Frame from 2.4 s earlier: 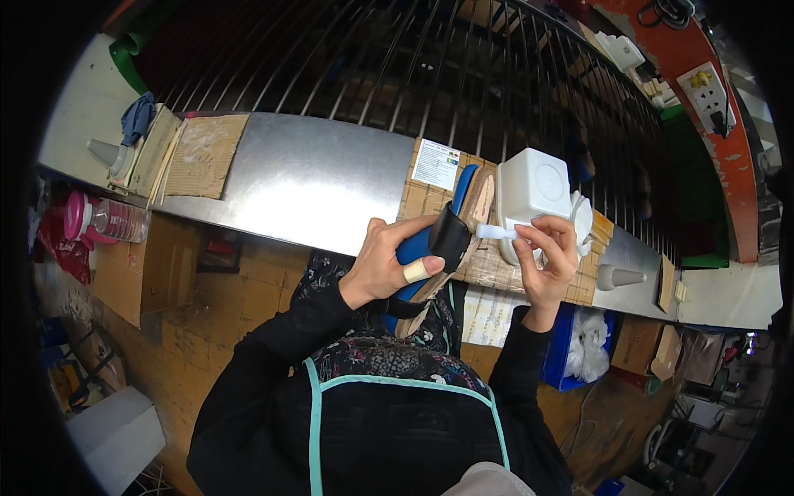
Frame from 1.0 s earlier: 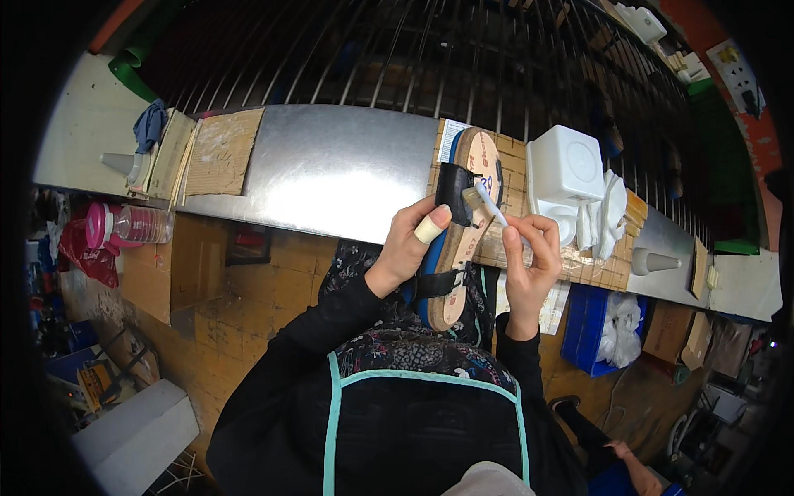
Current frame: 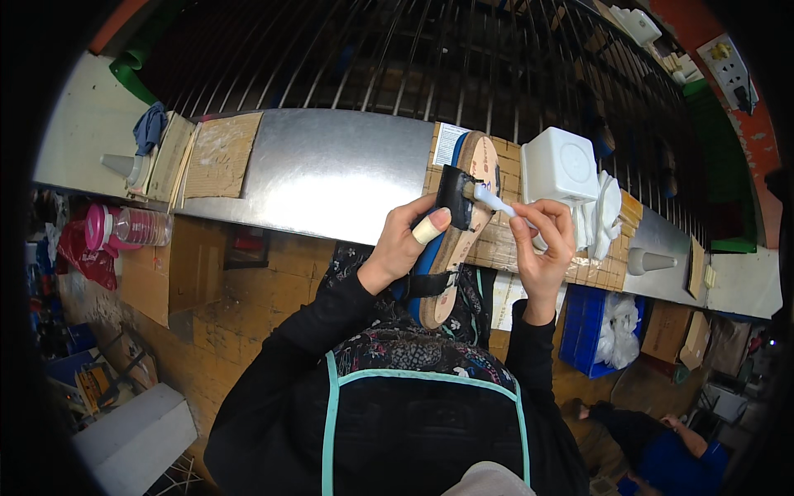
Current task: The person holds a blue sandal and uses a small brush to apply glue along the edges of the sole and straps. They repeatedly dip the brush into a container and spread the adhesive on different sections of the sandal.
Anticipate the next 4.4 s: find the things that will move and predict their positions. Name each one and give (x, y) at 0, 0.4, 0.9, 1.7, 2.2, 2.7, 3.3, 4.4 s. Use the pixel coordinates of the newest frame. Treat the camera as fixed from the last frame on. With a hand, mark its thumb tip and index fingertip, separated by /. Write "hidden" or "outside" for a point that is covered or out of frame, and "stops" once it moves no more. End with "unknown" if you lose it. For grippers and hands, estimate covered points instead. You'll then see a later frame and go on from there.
small white glue brush: (505, 208) (506, 217) (503, 228) (475, 236) (476, 225) (479, 221) (480, 239) (478, 258)
black-strapped sandal on blue last, marked 38: (452, 229) (456, 232) (455, 233) (439, 225) (439, 223) (439, 224) (439, 214) (438, 202)
left hand: (443, 212)/(455, 206) (447, 208)/(458, 212) (445, 201)/(456, 219) (415, 182)/(443, 201) (421, 187)/(437, 203) (422, 184)/(441, 203) (423, 170)/(441, 192) (425, 153)/(440, 175)
right hand: (509, 218)/(515, 206) (512, 226)/(516, 213) (509, 237)/(515, 224) (485, 250)/(486, 240) (481, 240)/(486, 229) (483, 234)/(492, 222) (483, 247)/(490, 234) (484, 262)/(488, 251)

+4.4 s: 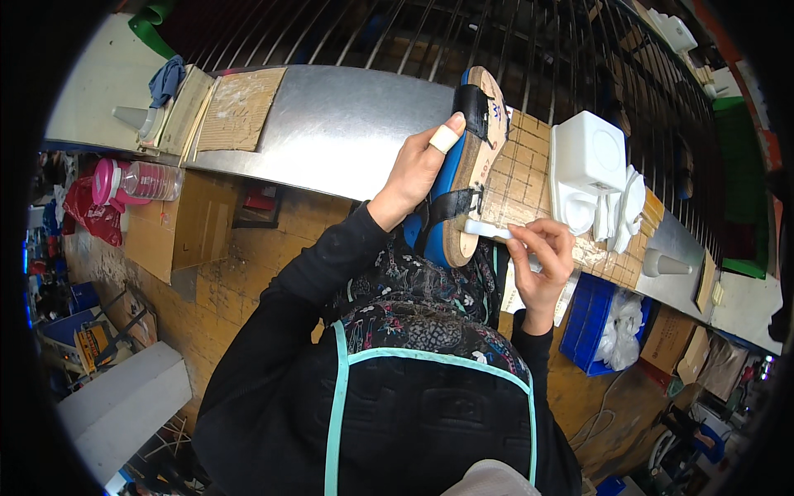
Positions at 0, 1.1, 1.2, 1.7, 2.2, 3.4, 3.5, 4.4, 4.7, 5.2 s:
small white glue brush: (500, 233) (507, 214) (502, 223) (502, 221) (497, 235) (510, 233) (512, 233) (504, 219) (482, 224) (472, 237)
black-strapped sandal on blue last, marked 38: (464, 170) (466, 170) (465, 170) (460, 166) (450, 160) (462, 157) (466, 159) (464, 199) (457, 241) (461, 280)
left hand: (457, 116)/(468, 143) (462, 118)/(471, 144) (461, 117)/(470, 144) (450, 118)/(463, 140) (450, 119)/(448, 127) (460, 102)/(469, 119) (463, 99)/(475, 121) (470, 148)/(502, 163) (467, 218)/(493, 240) (469, 242)/(497, 281)
right hand: (506, 238)/(511, 226) (511, 224)/(518, 212) (509, 232)/(514, 219) (511, 232)/(513, 222) (505, 248)/(509, 238) (514, 242)/(521, 229) (516, 242)/(522, 229) (513, 224)/(513, 208) (497, 225)/(492, 210) (481, 234)/(477, 219)

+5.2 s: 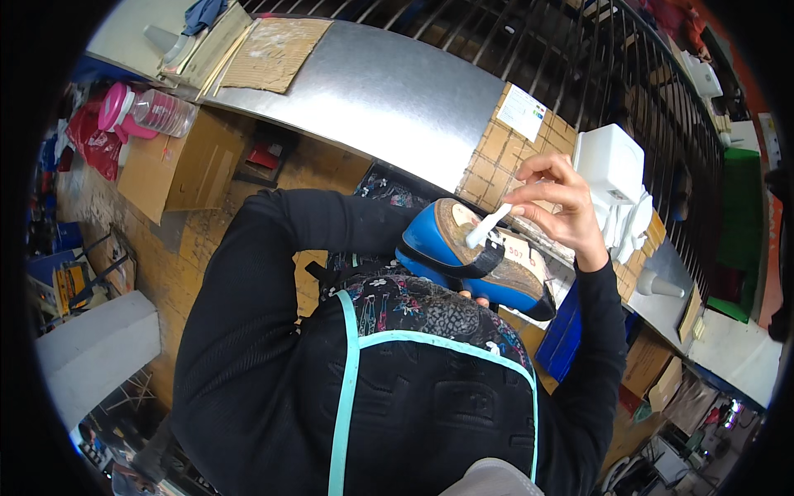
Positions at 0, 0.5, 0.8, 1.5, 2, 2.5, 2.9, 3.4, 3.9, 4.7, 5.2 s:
small white glue brush: (499, 215) (497, 225) (491, 214) (497, 213) (501, 228) (512, 235) (504, 237) (621, 232) (598, 238) (546, 207) (534, 202)
black-strapped sandal on blue last, marked 38: (476, 258) (473, 264) (473, 264) (476, 261) (473, 262) (473, 264) (473, 264) (477, 242) (484, 140) (519, 150) (507, 133)
left hand: (491, 220)/(511, 265) (489, 217)/(511, 262) (495, 216)/(516, 260) (495, 213)/(522, 263) (487, 222)/(507, 264) (482, 225)/(498, 267) (486, 223)/(504, 268) (495, 203)/(521, 254) (459, 84)/(512, 125) (506, 90)/(536, 123) (484, 72)/(521, 100)
right hand: (508, 213)/(507, 197) (508, 226)/(508, 210) (503, 220)/(502, 203) (509, 223)/(510, 202) (511, 235)/(510, 217) (525, 240)/(524, 222) (519, 242)/(518, 225) (616, 240)/(617, 229) (600, 249)/(603, 248) (550, 224)/(563, 214) (545, 216)/(557, 203)

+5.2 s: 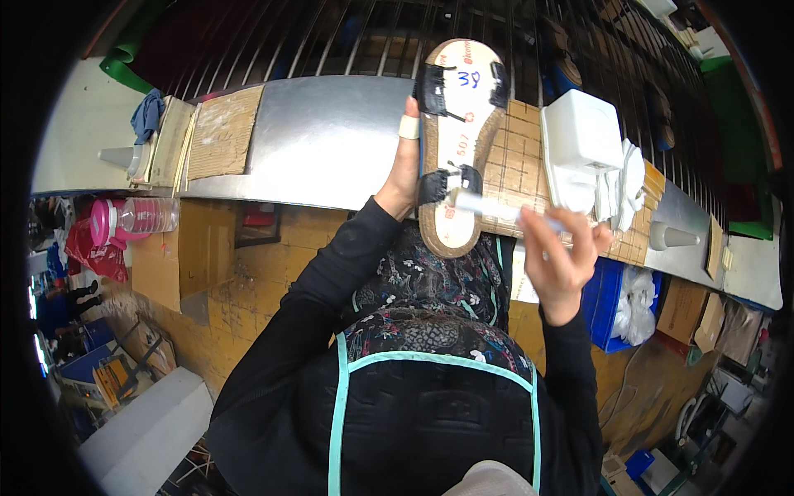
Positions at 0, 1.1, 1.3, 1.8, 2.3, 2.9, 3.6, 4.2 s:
small white glue brush: (504, 212) (672, 165) (684, 159) (668, 158) (667, 161) hidden hidden (612, 135)
black-strapped sandal on blue last, marked 38: (458, 146) (389, 72) (381, 48) (368, 28) (352, 21) (345, 35) (360, 8) (342, 8)
black-strapped sandal on blue last: (561, 60) (561, 60) (561, 60) (561, 60) (561, 60) (561, 60) (547, 52) (486, 167)
dark-strapped sandal on blue last: (661, 118) (661, 118) (661, 118) (654, 120) (657, 122) (642, 77) (606, 6) hidden
left hand: (408, 95)/(465, 101) (354, 58)/(412, 61) (339, 33)/(400, 46) (338, 22)/(382, 28) (331, 26)/(353, 21) (297, 61)/(320, 56) (320, 24)/(344, 25) (450, 174)/(509, 164)
right hand: (521, 221)/(526, 208) (669, 183)/(647, 188) (695, 159)/(681, 153) (679, 148)/(669, 146) (674, 140)/(663, 137) (643, 67)/(649, 62) (543, 61)/(551, 29) (546, 204)/(571, 144)

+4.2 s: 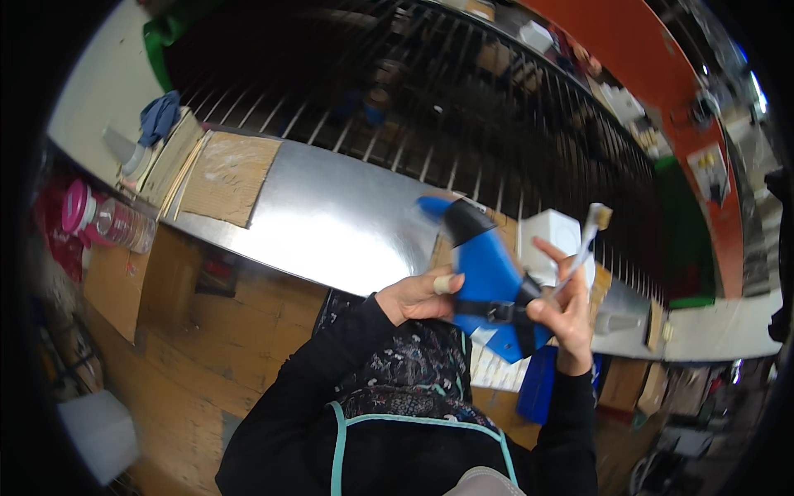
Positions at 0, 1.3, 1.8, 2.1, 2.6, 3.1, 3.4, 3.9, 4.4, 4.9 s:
small white glue brush: (581, 254) (547, 305) (546, 305) (545, 312) (577, 315) (508, 300) (522, 273) (541, 262) (547, 268) (538, 284)
black-strapped sandal on blue last: (486, 275) (386, 258) (421, 269) (442, 272) (479, 291) (482, 291) (480, 290) (476, 289) (481, 292) (483, 294)
left hand: (454, 276)/(490, 269) (379, 330)/(343, 205) (443, 304)/(375, 209) (444, 268)/(407, 210) (468, 272)/(480, 254) (475, 277)/(478, 264) (469, 279)/(477, 273) (464, 282)/(472, 277) (468, 283)/(479, 279) (473, 281)/(487, 277)
right hand: (526, 305)/(548, 259) (550, 312)/(553, 309) (551, 311)/(554, 308) (552, 315)/(546, 318) (570, 324)/(583, 318) (505, 311)/(514, 298) (521, 288)/(529, 274) (536, 275)/(547, 263) (543, 281)/(555, 270) (537, 294)/(548, 281)

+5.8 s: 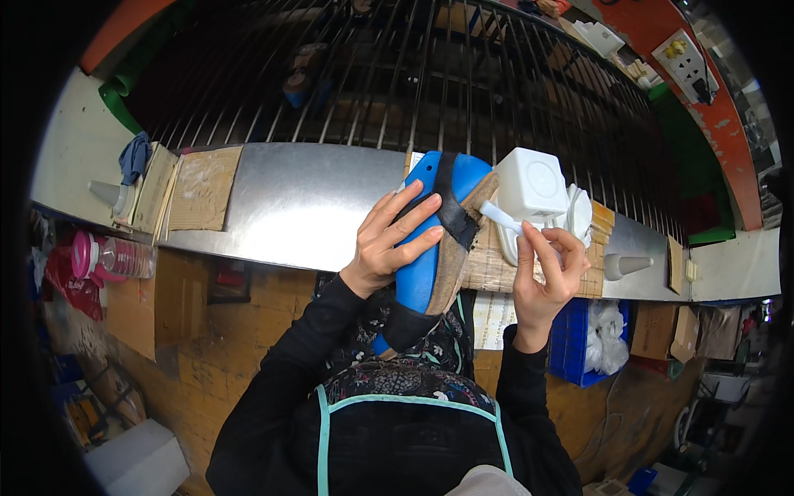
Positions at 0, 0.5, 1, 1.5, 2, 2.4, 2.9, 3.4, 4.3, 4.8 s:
small white glue brush: (514, 224) (504, 234) (498, 237) (504, 226) (477, 254) (465, 261) (469, 241) (472, 239) (480, 235) (476, 243)
black-strapped sandal on blue last: (437, 250) (435, 249) (432, 247) (431, 248) (415, 237) stops
left hand: (436, 240)/(441, 229) (436, 240)/(444, 227) (438, 240)/(443, 223) (438, 233)/(432, 213) (424, 214)/(404, 201) (423, 227)/(412, 211) (415, 230)/(415, 216) (414, 226)/(419, 217) (424, 233)/(420, 216) (420, 225)/(420, 209)
right hand: (517, 239)/(527, 222) (507, 245)/(513, 228) (504, 248)/(508, 232) (507, 239)/(514, 222) (478, 260)/(478, 246) (469, 269)/(470, 255) (475, 258)/(481, 239) (476, 254)/(484, 236) (487, 248)/(492, 230) (483, 252)/(484, 236)

